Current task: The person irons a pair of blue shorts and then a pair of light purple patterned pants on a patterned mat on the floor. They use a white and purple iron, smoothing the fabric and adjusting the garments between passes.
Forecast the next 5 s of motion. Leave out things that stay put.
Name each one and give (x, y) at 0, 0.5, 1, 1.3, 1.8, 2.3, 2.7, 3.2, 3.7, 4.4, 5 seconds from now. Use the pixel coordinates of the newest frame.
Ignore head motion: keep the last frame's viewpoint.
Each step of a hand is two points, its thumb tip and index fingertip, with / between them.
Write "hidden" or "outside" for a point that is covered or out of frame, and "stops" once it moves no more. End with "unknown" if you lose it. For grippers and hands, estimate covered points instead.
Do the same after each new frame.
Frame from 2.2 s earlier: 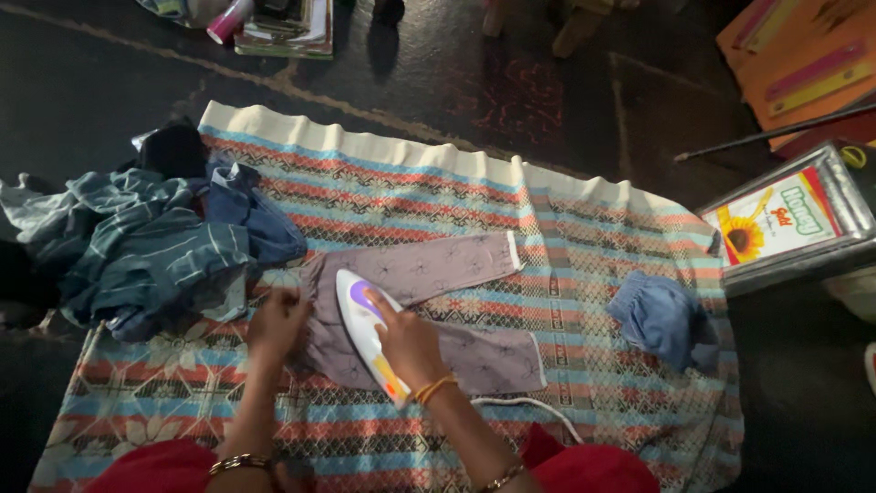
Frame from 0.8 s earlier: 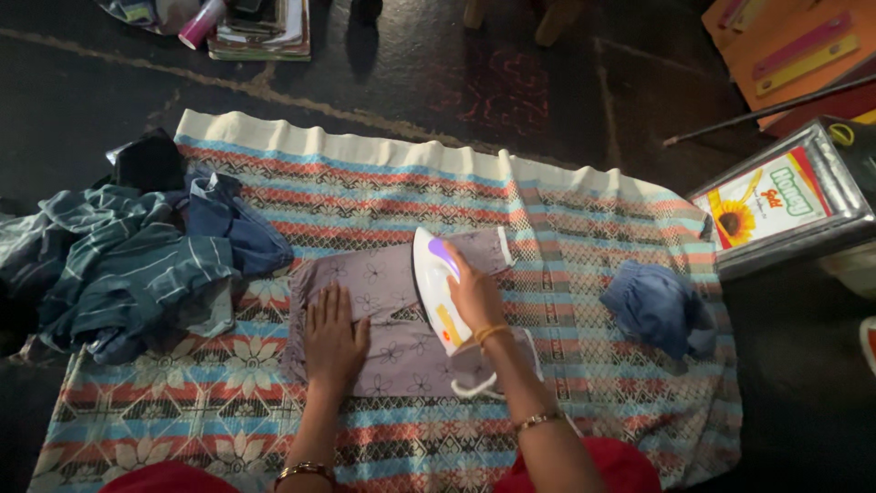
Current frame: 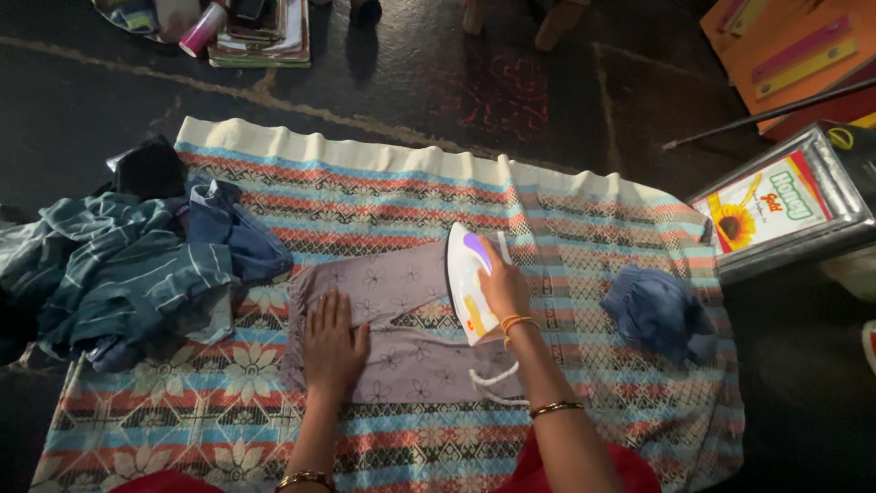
white and purple iron: (471, 282) (487, 279) (496, 296) (500, 274) (513, 285) (532, 306) (540, 294) (504, 286) (498, 280) (514, 296) (485, 293)
light purple patterned pants: (397, 325) (397, 325) (397, 325) (397, 325) (397, 325) (397, 325) (406, 331) (406, 330) (401, 326) (402, 330) (411, 341)
left hand: (365, 325)/(340, 294) (365, 324)/(343, 294) (364, 322)/(343, 293) (364, 322)/(343, 293) (365, 324)/(344, 295) (394, 320)/(389, 318) (400, 312)/(398, 305) (408, 332)/(398, 310) (392, 286)/(383, 256) (380, 295)/(369, 287) (376, 326)/(361, 317)
right hand: (479, 272)/(483, 238) (496, 270)/(499, 238) (508, 289)/(510, 252) (507, 264)/(512, 231) (525, 278)/(529, 245) (540, 296)/(549, 261) (545, 285)/(550, 248) (509, 274)/(512, 242) (503, 267)/(508, 233) (518, 286)/(520, 252) (492, 280)/(495, 247)

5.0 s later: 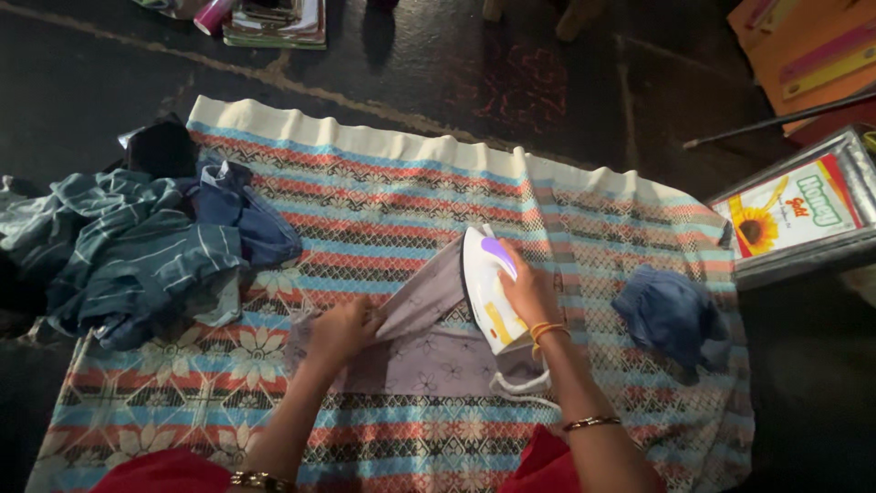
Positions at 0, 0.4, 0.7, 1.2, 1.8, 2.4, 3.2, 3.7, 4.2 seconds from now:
white and purple iron: (491, 288) (485, 299) (486, 278) (560, 303) (604, 310) stops
light purple patterned pants: (415, 333) (413, 334) (413, 333) (411, 334) (416, 336) (422, 332) (418, 330) (429, 249) (417, 276)
left hand: (380, 317)/(364, 308) (379, 330)/(363, 330) (379, 339)/(362, 333) (369, 344)/(344, 339) (335, 381)/(329, 339) (322, 290)/(307, 274) (310, 278)/(299, 266) (299, 234)/(294, 238) (302, 311)/(304, 309)
right hand: (497, 273)/(501, 239) (492, 290)/(494, 254) (488, 267)/(492, 231) (564, 293)/(569, 261) (492, 275)/(489, 263) (525, 326)/(531, 317) (519, 334)/(524, 317) (544, 254)/(543, 245) (563, 271)/(552, 269)

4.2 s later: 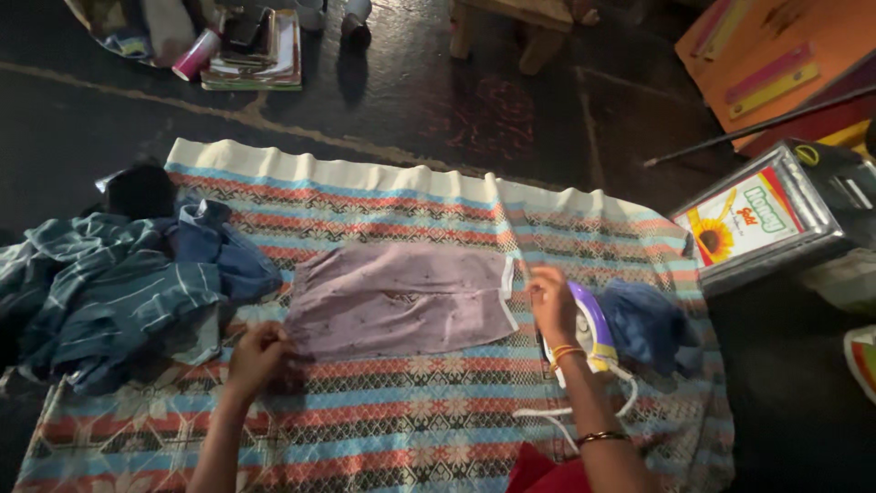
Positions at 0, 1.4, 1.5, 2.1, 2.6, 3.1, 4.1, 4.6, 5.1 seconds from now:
white and purple iron: (584, 333) (584, 333) (584, 333) (584, 333) (584, 333) (572, 327) (418, 345) (384, 346) (362, 337)
light purple patterned pants: (400, 300) (402, 320) (402, 320) (402, 316) (402, 315) (405, 311) (399, 307) stops
left hand: (285, 340)/(286, 338) (317, 312)/(311, 299) (312, 309)/(312, 297) (306, 304)/(290, 286) (304, 332)/(288, 332) (315, 357)/(312, 339) (301, 352)/(293, 332) (298, 339)/(288, 340) (276, 329)/(287, 341)
right hand: (542, 290)/(531, 288) (504, 314)/(501, 300) (505, 314)/(501, 298) (507, 310)/(500, 288) (514, 304)/(525, 273) (575, 311)/(594, 300) (407, 351)/(414, 315) (371, 353)/(384, 321) (345, 345)/(364, 317)

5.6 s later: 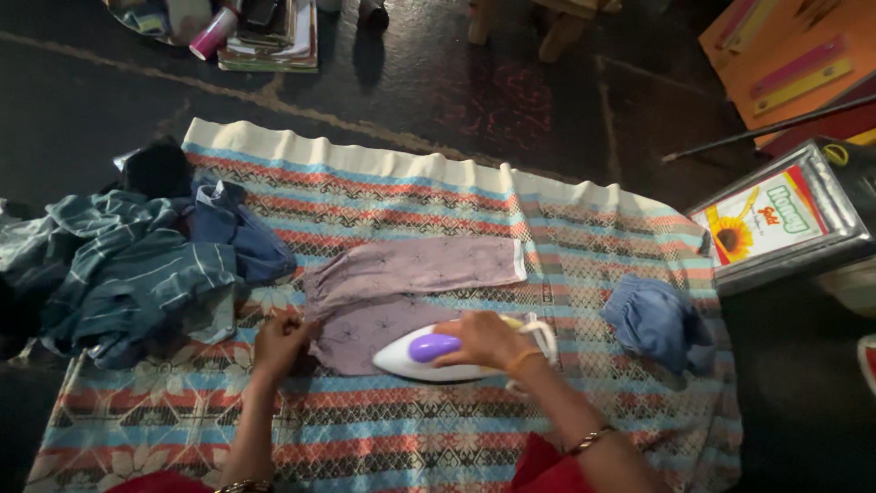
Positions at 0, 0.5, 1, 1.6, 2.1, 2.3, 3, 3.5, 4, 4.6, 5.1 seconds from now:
white and purple iron: (438, 353) (438, 354) (388, 343) (391, 339) (385, 341) (407, 337) (482, 339) (507, 331) (470, 350) (459, 346) (428, 342)
left hand: (316, 324)/(306, 331) (305, 323)/(299, 339) (313, 344)/(306, 348) (311, 342)/(304, 354) (309, 333)/(298, 337) (329, 327)/(314, 315) (380, 352)/(370, 316) (382, 351)/(366, 313) (375, 348)/(365, 314) (373, 349)/(367, 323) (334, 335)/(311, 317)
right hand: (437, 371)/(435, 340) (429, 369)/(431, 333) (380, 355)/(387, 318) (371, 344)/(385, 315) (376, 350)/(388, 317) (393, 344)/(407, 314) (468, 343)/(478, 317) (494, 330)/(507, 301) (460, 355)/(468, 324) (447, 354)/(456, 322) (412, 351)/(424, 321)

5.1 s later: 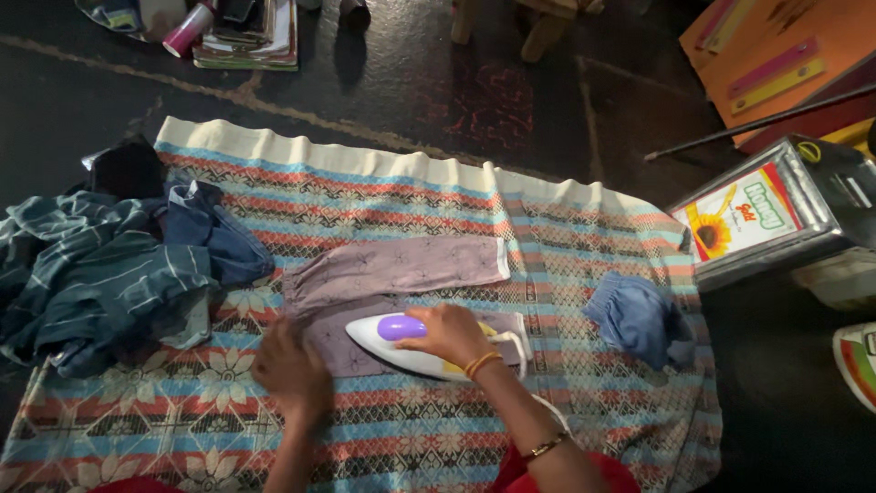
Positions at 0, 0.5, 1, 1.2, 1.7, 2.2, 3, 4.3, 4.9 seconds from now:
white and purple iron: (411, 342) (373, 352) (400, 359) (457, 339) (511, 337) (524, 340) (527, 343) (520, 342) (576, 338)
left hand: (314, 338)/(290, 320) (294, 327)/(283, 332) (309, 325)/(288, 303) (365, 336)/(352, 311) (430, 348)/(432, 322) (428, 326)/(420, 303) (433, 355)/(428, 315) (430, 372)/(427, 363) (339, 322)/(328, 316)
right hand: (395, 351)/(406, 320) (362, 369)/(370, 332) (391, 377)/(393, 340) (448, 348)/(455, 317) (500, 333)/(514, 309) (509, 333)/(524, 308) (515, 340)/(526, 315) (509, 342)/(521, 315) (565, 318)/(580, 307)

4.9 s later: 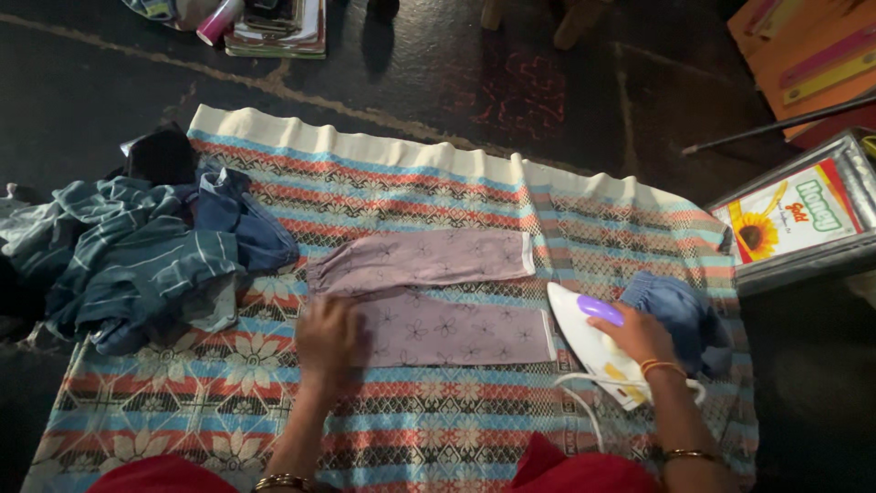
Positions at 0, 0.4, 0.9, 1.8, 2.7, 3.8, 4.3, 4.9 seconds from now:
white and purple iron: (600, 342) (618, 342) (618, 342) (607, 339) (467, 292) (416, 304) (396, 299) (379, 311)
light purple patterned pants: (418, 296) (421, 298) (421, 306) (423, 323) (421, 328) stops
left hand: (360, 314)/(350, 307) (325, 294)/(305, 289) (315, 301)/(314, 296) (424, 377)/(420, 362) (385, 354)/(351, 292) (310, 288)/(303, 289) (317, 301)/(308, 297) (303, 315)/(298, 308)
right hand: (589, 322)/(605, 311) (529, 304)/(516, 289) (529, 312)/(516, 292) (605, 324)/(622, 313) (467, 294)/(464, 268) (407, 307)/(411, 282) (383, 296)/(395, 273) (370, 315)/(374, 287)

